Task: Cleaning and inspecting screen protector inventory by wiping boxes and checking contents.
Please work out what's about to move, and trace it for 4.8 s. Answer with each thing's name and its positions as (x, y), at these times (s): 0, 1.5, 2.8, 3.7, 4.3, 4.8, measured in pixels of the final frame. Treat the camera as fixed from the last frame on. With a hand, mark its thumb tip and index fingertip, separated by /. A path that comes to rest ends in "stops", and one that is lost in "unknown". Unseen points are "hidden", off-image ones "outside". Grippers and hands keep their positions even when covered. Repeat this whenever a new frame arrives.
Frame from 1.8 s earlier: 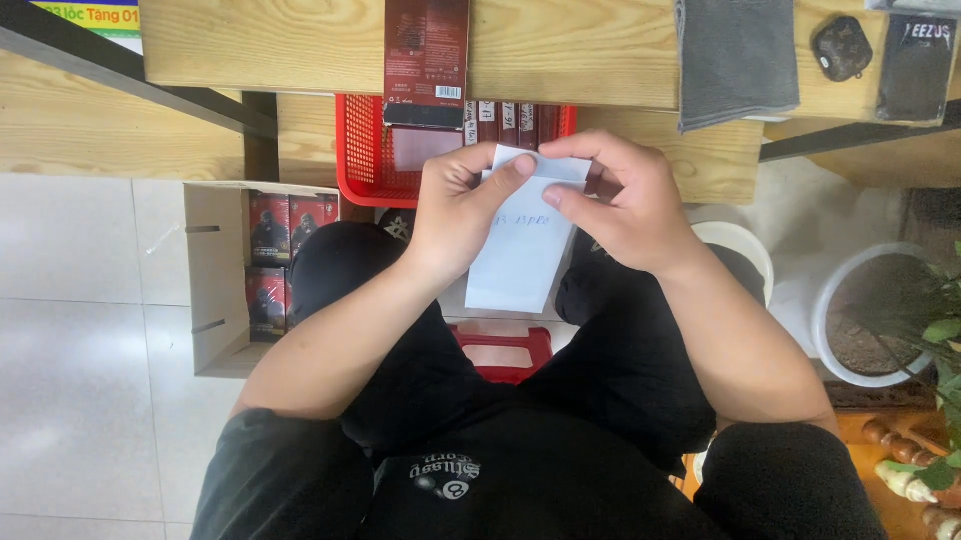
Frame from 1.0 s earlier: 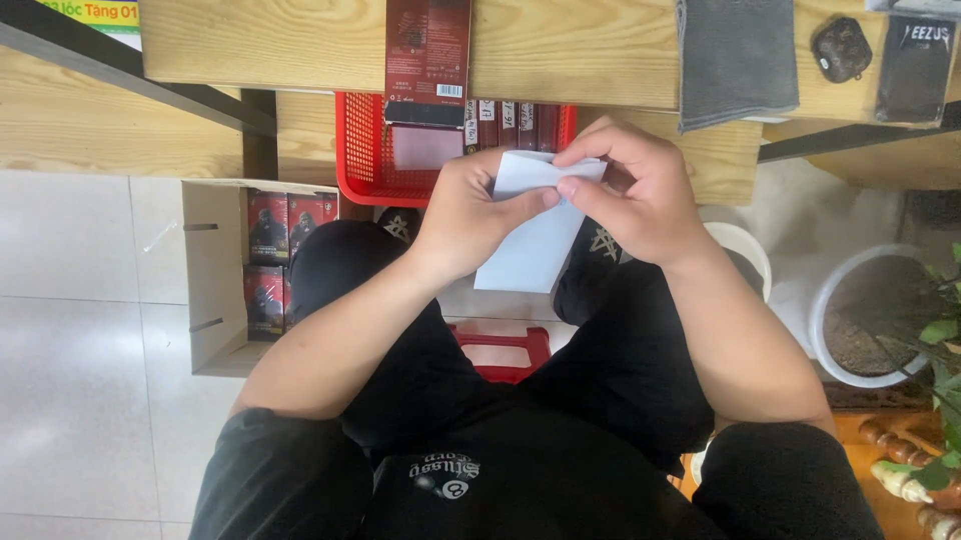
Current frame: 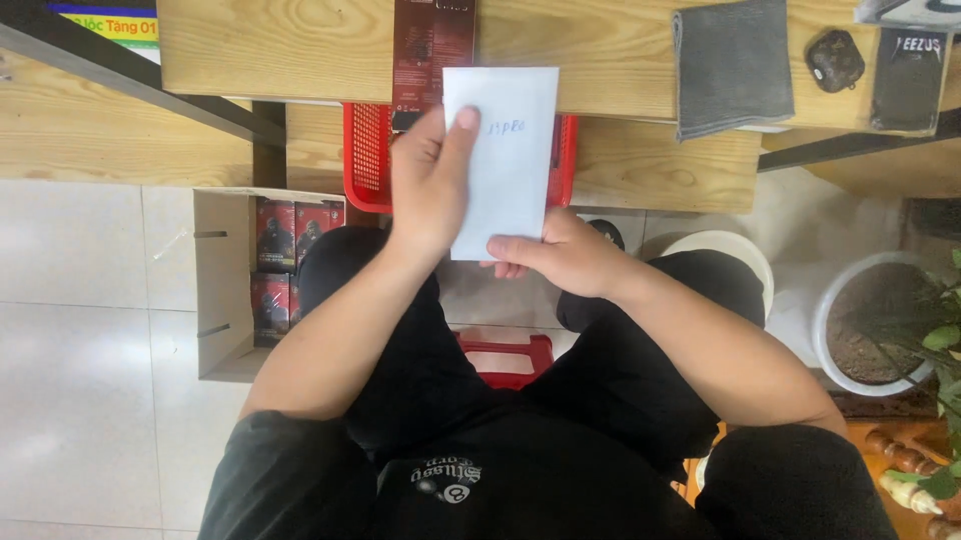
white paper sleeve with handwriting: (500, 162) (476, 161) (529, 75) (597, 78) (726, 48) (659, 105)
red screen protector box with roaring animal: (428, 54) (428, 54) (429, 48) (529, 117) (533, 141) (537, 149)
left hand: (468, 113)/(466, 156) (419, 69)/(423, 98) (504, 65)/(492, 27) (555, 187)/(467, 46) (493, 176)/(520, 83) (486, 169)/(502, 110)
right hand: (493, 245)/(483, 253) (500, 214)/(490, 222) (543, 76)/(528, 72) (614, 78)/(598, 68) (721, 75)/(725, 21) (644, 120)/(651, 107)

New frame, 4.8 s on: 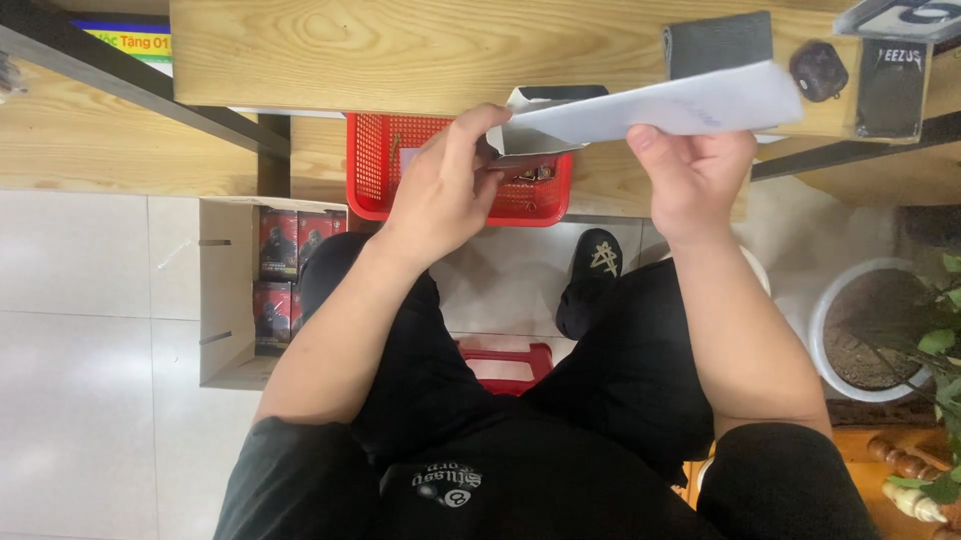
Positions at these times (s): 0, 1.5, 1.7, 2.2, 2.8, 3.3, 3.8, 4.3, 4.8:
red screen protector box with roaring animal: (533, 150) (537, 151) (533, 177) (534, 202) (545, 213) (546, 218) (546, 223) (536, 207) (531, 167)
left hand: (486, 174)/(500, 117) (508, 181)/(496, 113) (521, 184)/(486, 98) (524, 203)/(507, 128) (540, 197)/(528, 137) (541, 196)/(531, 149) (539, 199)/(517, 149) (527, 181)/(508, 131) (547, 198)/(510, 98)
right hand: (635, 126)/(642, 114) (570, 148)/(574, 138) (582, 143)/(612, 94) (595, 140)/(580, 112) (608, 139)/(605, 115) (602, 133)/(594, 128) (597, 133)/(585, 140) (574, 145)/(575, 123) (560, 141)/(578, 134)

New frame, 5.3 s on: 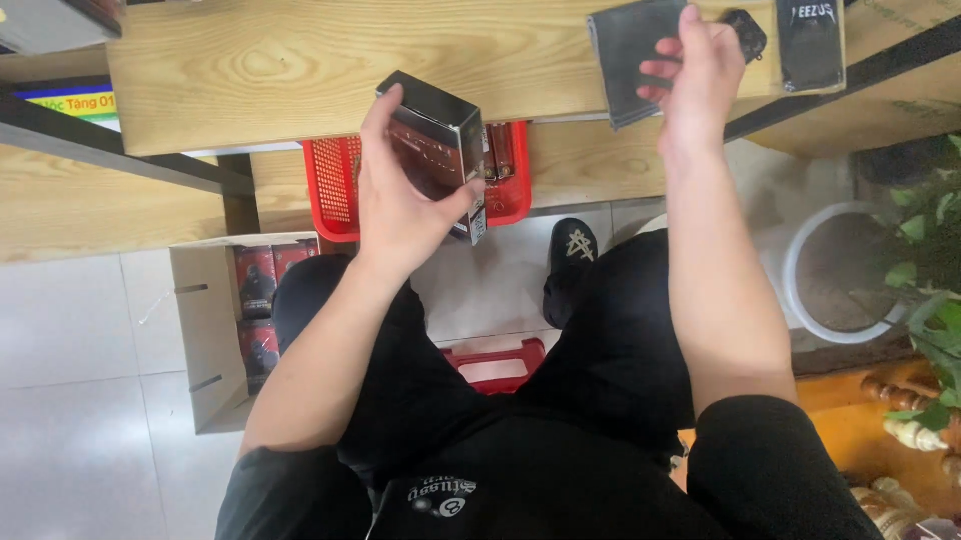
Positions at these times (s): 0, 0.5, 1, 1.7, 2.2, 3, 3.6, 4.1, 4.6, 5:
red screen protector box with roaring animal: (437, 150) (435, 158) (448, 170) (472, 226) (473, 250) (477, 212) (458, 245) (490, 240) (387, 195) (381, 188)
gray cleaning cloth: (634, 57) (648, 60) (657, 95) (507, 159) (510, 181) (542, 166) (494, 185) (528, 157) (613, 67) (644, 62)
left hand: (481, 187)/(396, 92) (474, 185)/(390, 92) (464, 214)/(417, 123) (482, 258)/(485, 176) (493, 278)/(503, 201) (477, 251)/(480, 160) (476, 263)/(484, 187) (486, 286)/(498, 183) (336, 187)/(397, 120) (337, 183)/(388, 117)
right hand: (694, 10)/(689, 40) (658, 77)/(662, 94) (664, 60)/(680, 46) (543, 252)/(500, 177) (558, 286)/(500, 222) (586, 223)/(534, 164) (545, 287)/(489, 234) (548, 148)/(506, 157) (689, 31)/(631, 8) (718, 44)/(677, 24)

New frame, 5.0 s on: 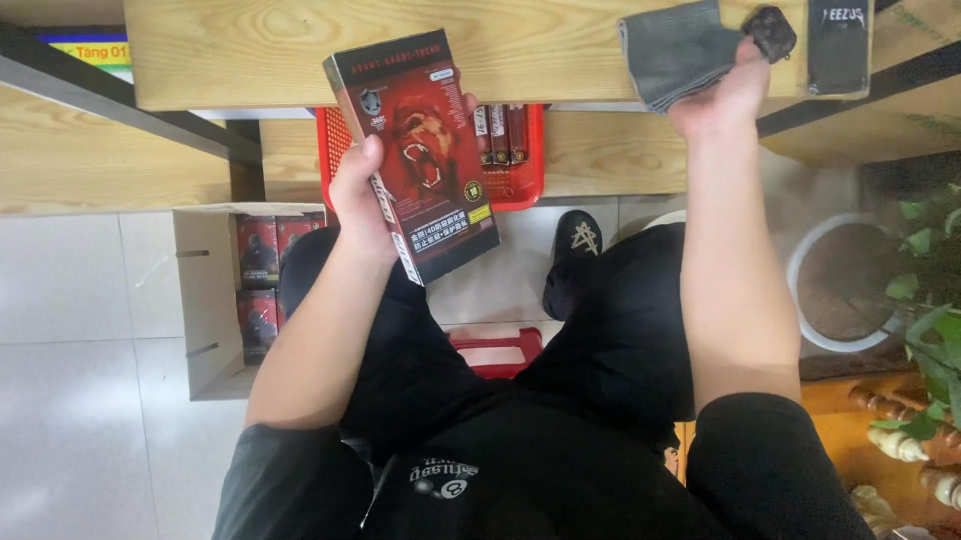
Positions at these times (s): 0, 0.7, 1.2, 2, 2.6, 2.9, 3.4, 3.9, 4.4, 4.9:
red screen protector box with roaring animal: (416, 154) (409, 145) (172, 278) (274, 249) (288, 243) (287, 240) (288, 236) (298, 232) stops
gray cleaning cloth: (679, 54) (661, 58) (670, 76) stops
left hand: (377, 143)/(429, 82) (373, 109)/(402, 79) (131, 275)/(104, 275) (260, 251)/(246, 236) (289, 243)/(265, 230) (305, 248)/(267, 230) (306, 248)/(270, 234) (297, 259)/(295, 260) (442, 164)/(438, 158) (457, 151)/(438, 142)
right hand: (756, 40)/(716, 17) (650, 53)/(658, 26) (579, 128)/(579, 84) (541, 241)/(536, 216) (527, 237)/(522, 209) (528, 236)/(522, 209) (530, 230)/(527, 201) (546, 234)/(540, 212) (610, 194)/(612, 207) (606, 204)/(600, 203)

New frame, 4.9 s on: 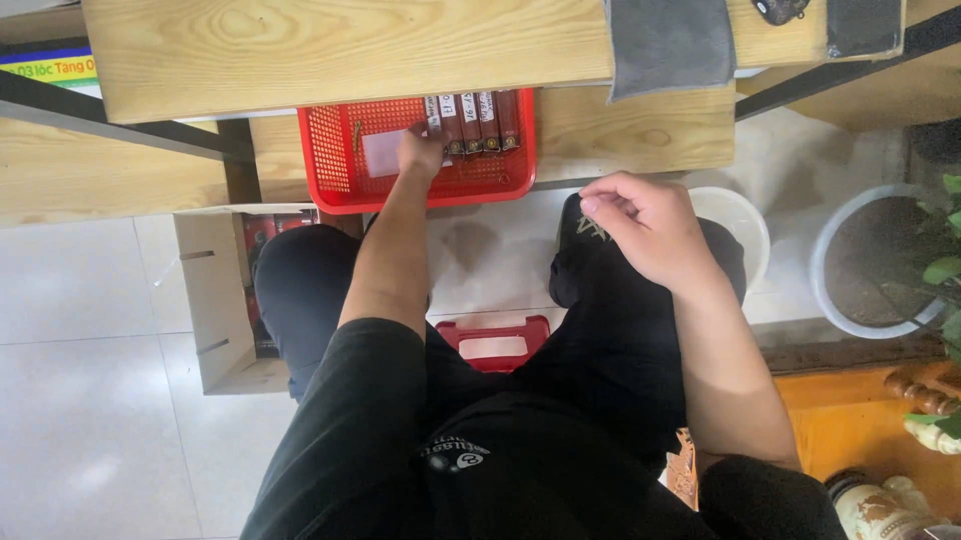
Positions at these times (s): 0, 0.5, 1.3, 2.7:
gray cleaning cloth: (670, 42) (670, 42) (670, 42) (696, 48)
red screen protector box with gorilla: (434, 120) (426, 151) (441, 68) (386, 174)
left hand: (450, 137)/(431, 127) (441, 143)/(418, 163) (424, 70)/outside (292, 120)/(330, 14)
right hand: (588, 200)/(582, 198) (572, 221)/(568, 212) (474, 123)/(498, 98) (705, 23)/(729, 29)

